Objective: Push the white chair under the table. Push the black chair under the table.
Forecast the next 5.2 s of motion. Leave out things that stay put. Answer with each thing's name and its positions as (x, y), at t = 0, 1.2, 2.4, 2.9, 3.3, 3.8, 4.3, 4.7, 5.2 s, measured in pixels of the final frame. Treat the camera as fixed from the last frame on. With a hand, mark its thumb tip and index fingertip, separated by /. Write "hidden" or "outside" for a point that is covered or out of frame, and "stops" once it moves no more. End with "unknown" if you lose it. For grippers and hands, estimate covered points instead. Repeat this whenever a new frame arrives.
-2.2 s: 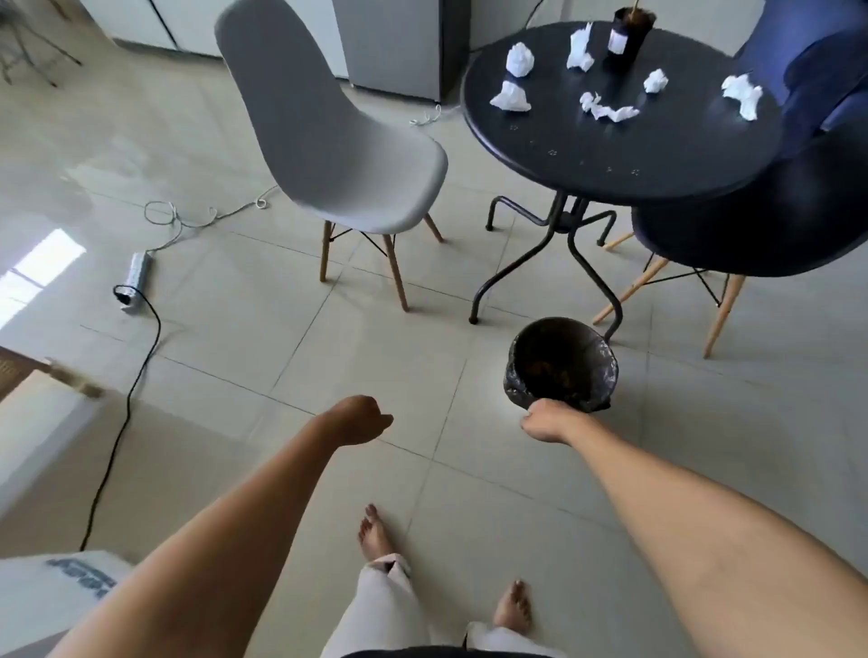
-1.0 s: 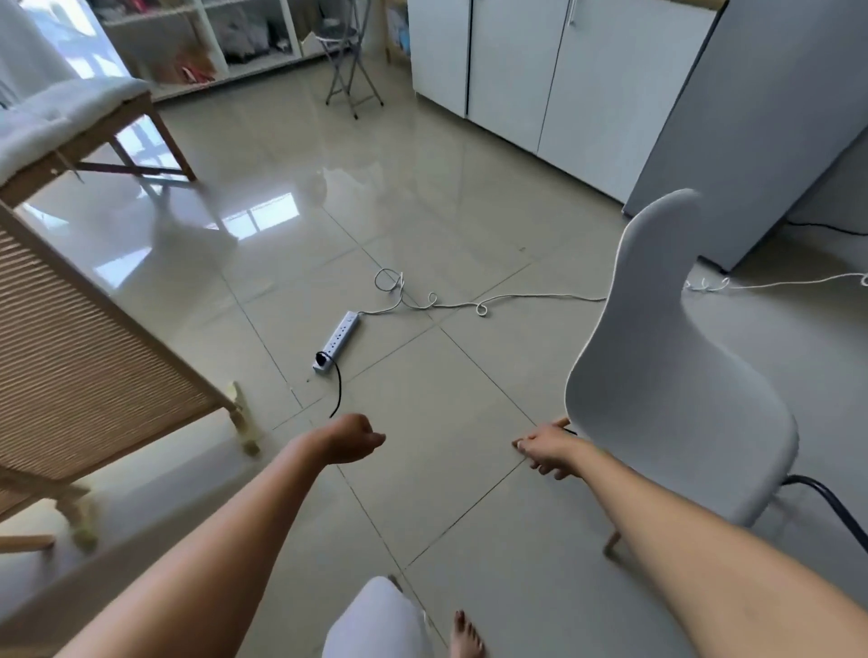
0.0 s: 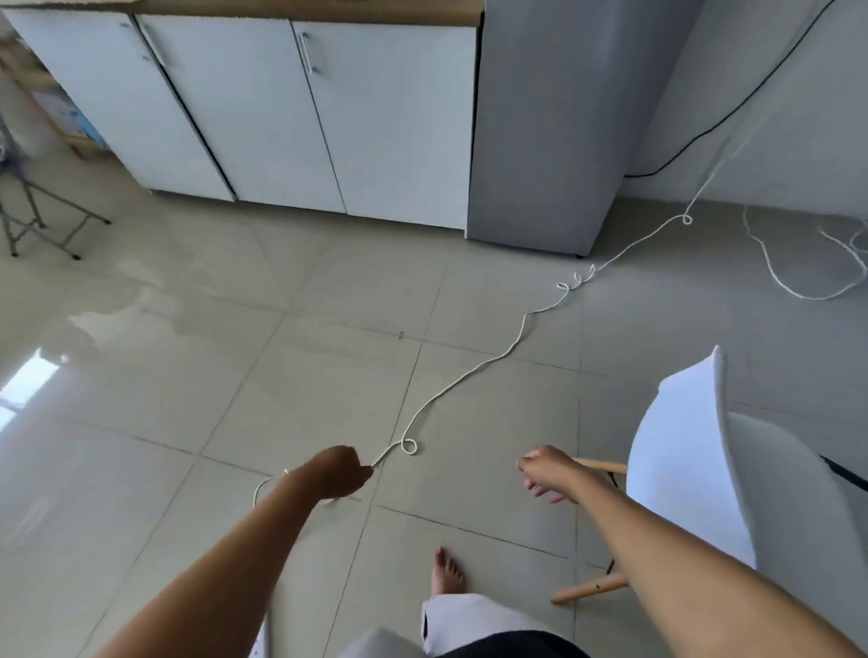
white chair with wooden legs: (726, 495) (726, 495) (724, 532) (784, 533) (828, 533) (821, 536) (861, 525) stops
left hand: (367, 461)/(349, 470) (667, 323)/(637, 349) (725, 386)/(728, 398) unknown
right hand: (522, 464)/(517, 471) (760, 657)/(690, 631) (747, 562)/(755, 567) unknown

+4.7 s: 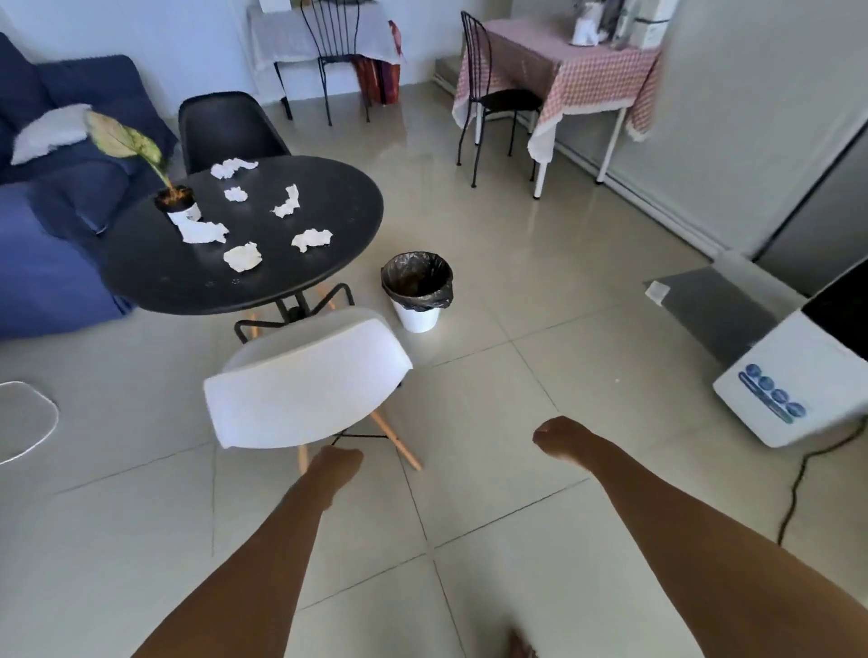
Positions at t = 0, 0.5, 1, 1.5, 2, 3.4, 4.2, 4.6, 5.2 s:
black chair with wooden legs: (228, 130) (228, 130) (228, 130) (228, 130) (228, 130) (228, 130) (228, 130) (228, 130) (241, 177)
left hand: (365, 459)/(362, 467) (559, 398)/(557, 403) (543, 281)/(546, 288) (527, 205)/(529, 207) (481, 169)/(481, 168) (323, 112)/(328, 115) (276, 129)/(279, 128) (281, 134)/(279, 139) (248, 120)/(247, 120)
right hand: (549, 438)/(544, 448) (730, 431)/(725, 436) (663, 293)/(664, 295) (617, 206)/(618, 204) (550, 154)/(551, 153) (349, 99)/(351, 99) (234, 116)/(237, 114) (189, 123)/(202, 129) (187, 127)/(190, 126)

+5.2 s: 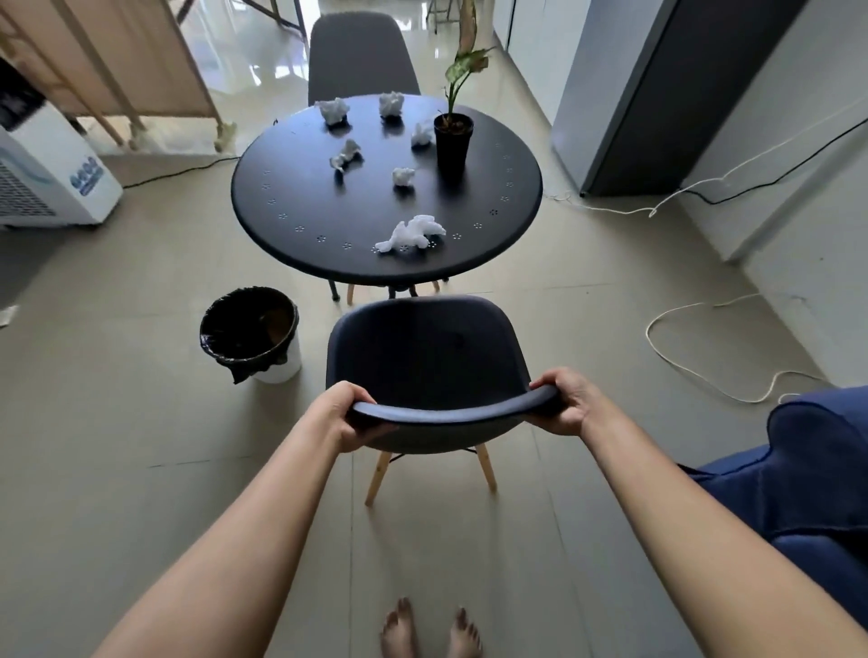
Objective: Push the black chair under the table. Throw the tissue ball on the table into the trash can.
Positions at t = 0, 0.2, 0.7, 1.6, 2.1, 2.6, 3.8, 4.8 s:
black chair with wooden legs: (431, 373) (427, 360) (424, 340) (380, 311) stops
left hand: (378, 408)/(379, 401) (373, 391)/(375, 383) (370, 357)/(370, 353) unknown
right hand: (527, 389)/(517, 389) (518, 370)/(509, 369) (503, 336)/(505, 335) unknown

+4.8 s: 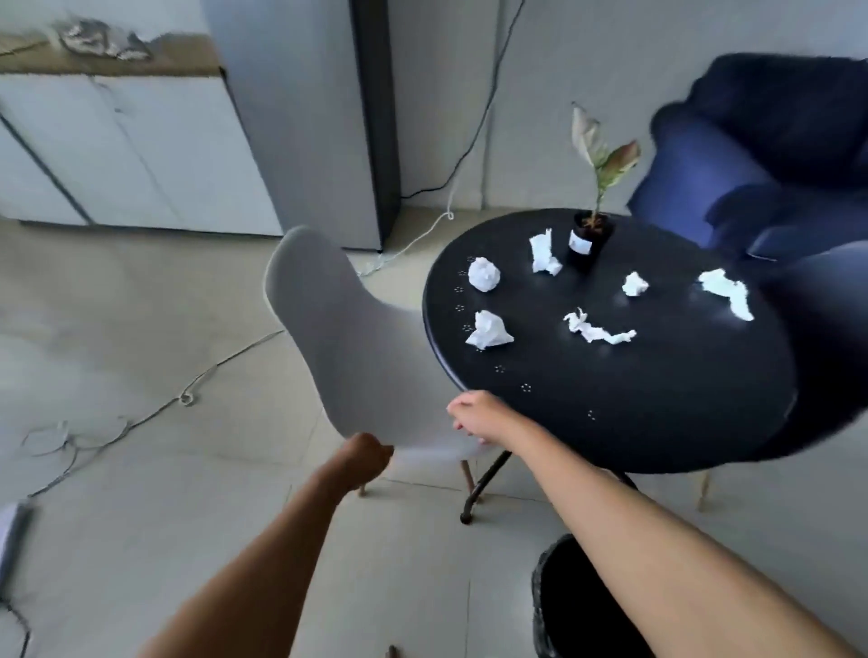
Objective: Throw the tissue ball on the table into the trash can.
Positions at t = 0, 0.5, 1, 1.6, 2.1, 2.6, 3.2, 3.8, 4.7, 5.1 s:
crumpled white tissue wad: (488, 331) (488, 331) (492, 336) (513, 361) (606, 452) (624, 573) (618, 588) (582, 579) stops
twisted white tissue: (597, 331) (597, 331) (597, 331) (583, 353) (717, 543) (692, 633) hidden hidden hidden hidden
left hand: (391, 439)/(380, 453) (472, 343)/(460, 320) (493, 340)/(502, 314) (511, 338)/(522, 339) (613, 419)/(625, 428) (649, 546)/(655, 554) (653, 564)/(658, 561) (705, 538)/(693, 532) (499, 281)/(496, 252) (490, 279)/(493, 276)
right hand: (461, 406)/(456, 419) (585, 362)/(575, 365) (593, 344)/(576, 310) (602, 369)/(592, 369) (706, 568)/(699, 570) (677, 644)/(668, 642) (681, 648)/(686, 644) (760, 608)/(761, 598) (612, 303)/(623, 266) (627, 297)/(617, 281)

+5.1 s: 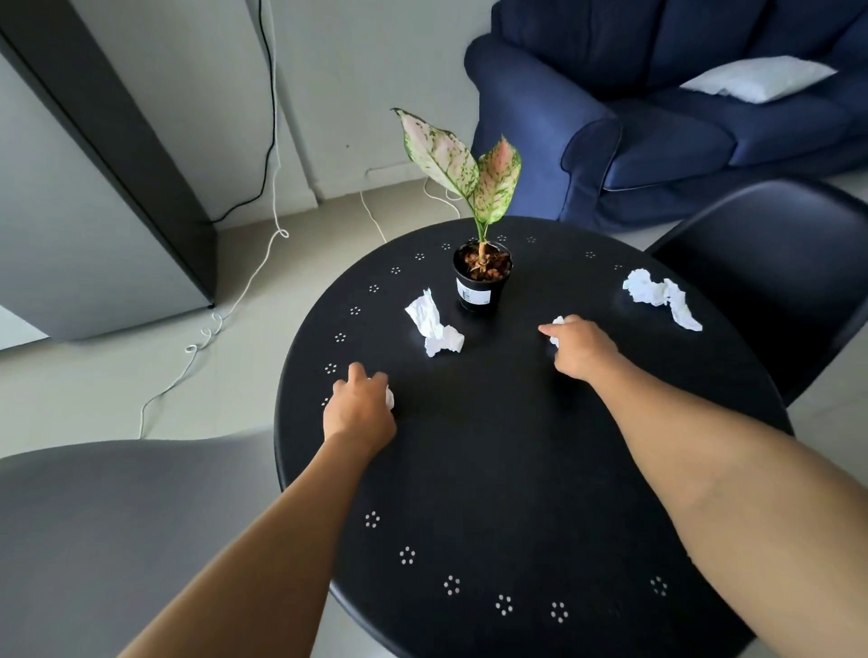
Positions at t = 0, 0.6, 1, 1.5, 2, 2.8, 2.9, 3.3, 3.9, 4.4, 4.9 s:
round white tissue ball: (381, 397) (581, 448) outside outside outside hidden hidden hidden hidden hidden hidden
small white tissue ball: (557, 331) (720, 412) outside outside hidden hidden hidden hidden hidden hidden hidden
folded crumpled white tissue: (434, 326) (434, 326) (434, 326) (434, 326) (434, 326) (434, 326) (434, 326) (434, 326) (441, 322) (508, 346) (852, 595)
long crumpled white tissue: (660, 296) (660, 296) (660, 296) (660, 296) (660, 296) (660, 296) (660, 296) (660, 296) (639, 286) (694, 325) outside
left hand: (379, 405)/(380, 391) (568, 445)/(578, 447) outside outside outside outside (856, 653)/(820, 612) (538, 399)/(515, 357) (454, 348)/(437, 332) (500, 346)/(492, 351) (818, 604)/(816, 603)
right hand: (565, 351)/(541, 326) (733, 426)/(743, 453) outside outside outside outside outside (744, 415)/(732, 369) (649, 309)/(622, 282) (702, 331)/(691, 329) outside

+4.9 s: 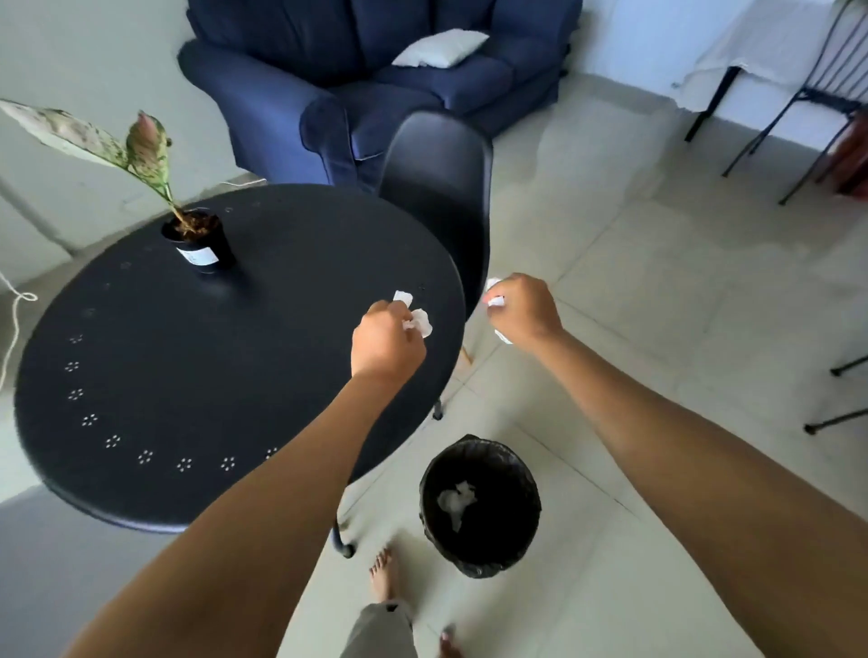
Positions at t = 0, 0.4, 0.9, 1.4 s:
folded crumpled white tissue: (414, 316) (495, 413) (465, 486) (482, 491)
long crumpled white tissue: (496, 303) (558, 431) (502, 498) hidden
left hand: (406, 331)/(412, 334) (492, 432)/(495, 422) (454, 492)/(460, 485) (476, 491)/(480, 464)
right hand: (506, 312)/(494, 306) (557, 453)/(542, 437) (498, 507)/(507, 478) (526, 512)/(529, 491)

